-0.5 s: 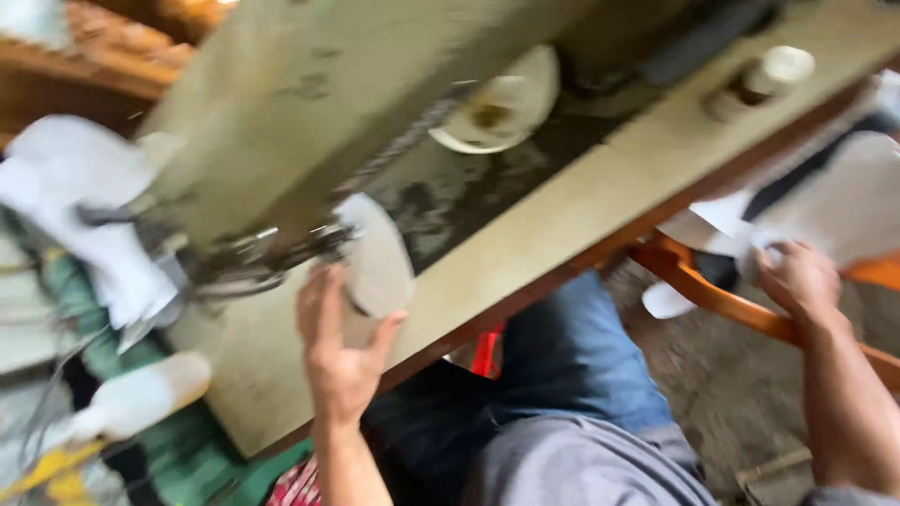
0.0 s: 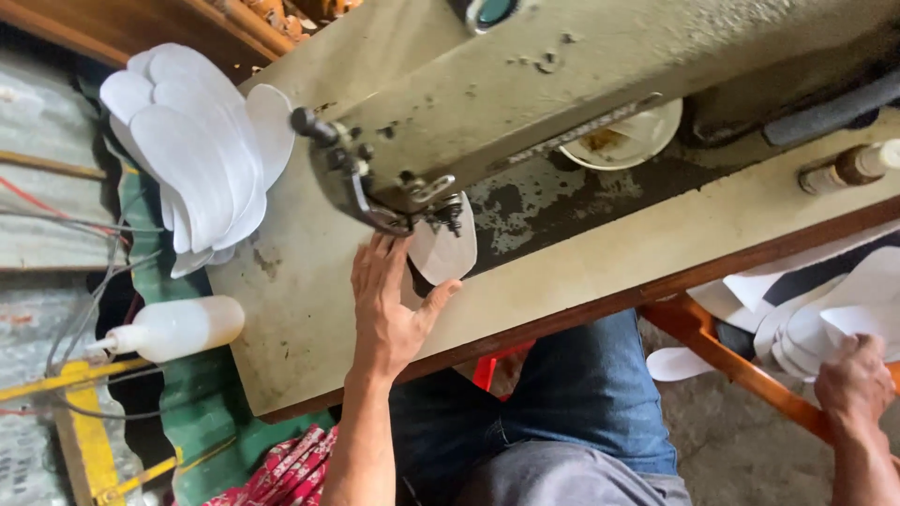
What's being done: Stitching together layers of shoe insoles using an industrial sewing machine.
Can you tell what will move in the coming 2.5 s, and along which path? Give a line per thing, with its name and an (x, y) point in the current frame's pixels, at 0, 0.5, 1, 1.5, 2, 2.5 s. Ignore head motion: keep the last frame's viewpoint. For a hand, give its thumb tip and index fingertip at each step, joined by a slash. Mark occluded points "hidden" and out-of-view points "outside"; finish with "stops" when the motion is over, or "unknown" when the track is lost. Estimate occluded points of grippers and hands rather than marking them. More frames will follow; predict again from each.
white fabric shoe insole: (442, 236) (410, 230) (363, 164) (360, 147) (365, 137) (363, 117)
white fabric shoe insole: (863, 309) (870, 308) (840, 319) (770, 344) (585, 351) (578, 361)
left hand: (463, 286)/(411, 227) (434, 270)/(389, 223) (418, 256)/(395, 221) (402, 239)/(396, 206) (401, 223)/(394, 191) (380, 211)/(371, 176)
right hand: (845, 335)/(843, 343) (863, 345)/(865, 343) (846, 346)/(859, 346) (790, 343)/(796, 342) (561, 410)/(569, 385) (559, 412)/(570, 361)

